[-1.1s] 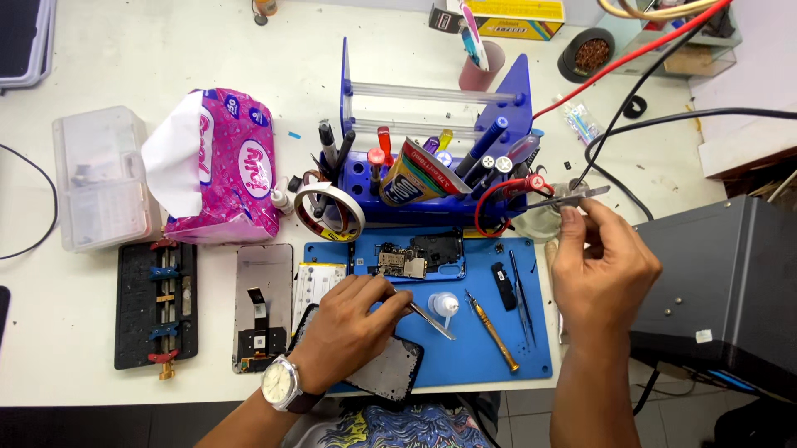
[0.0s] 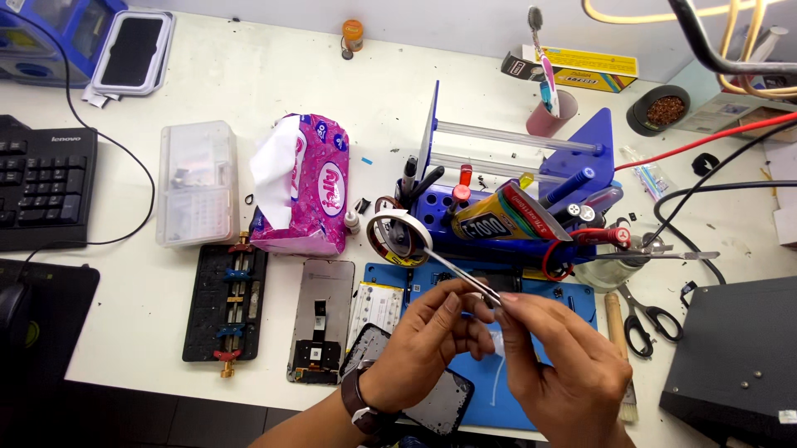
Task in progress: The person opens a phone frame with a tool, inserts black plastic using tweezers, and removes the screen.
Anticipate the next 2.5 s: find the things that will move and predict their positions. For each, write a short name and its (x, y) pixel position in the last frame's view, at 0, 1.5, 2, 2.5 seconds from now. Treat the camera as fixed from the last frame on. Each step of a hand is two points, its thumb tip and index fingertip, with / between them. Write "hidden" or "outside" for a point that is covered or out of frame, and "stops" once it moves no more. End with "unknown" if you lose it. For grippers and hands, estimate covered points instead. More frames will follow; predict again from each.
small clear plastic dropper bottle: (497, 341) (497, 341) (497, 341) (521, 335)
left hand: (458, 300)/(485, 290) (424, 430)/(446, 348) (453, 437)/(460, 343) (488, 354)/(498, 349)
right hand: (508, 310)/(504, 302) (511, 341)/(527, 302) (510, 367)/(516, 311) (509, 350)/(525, 325)

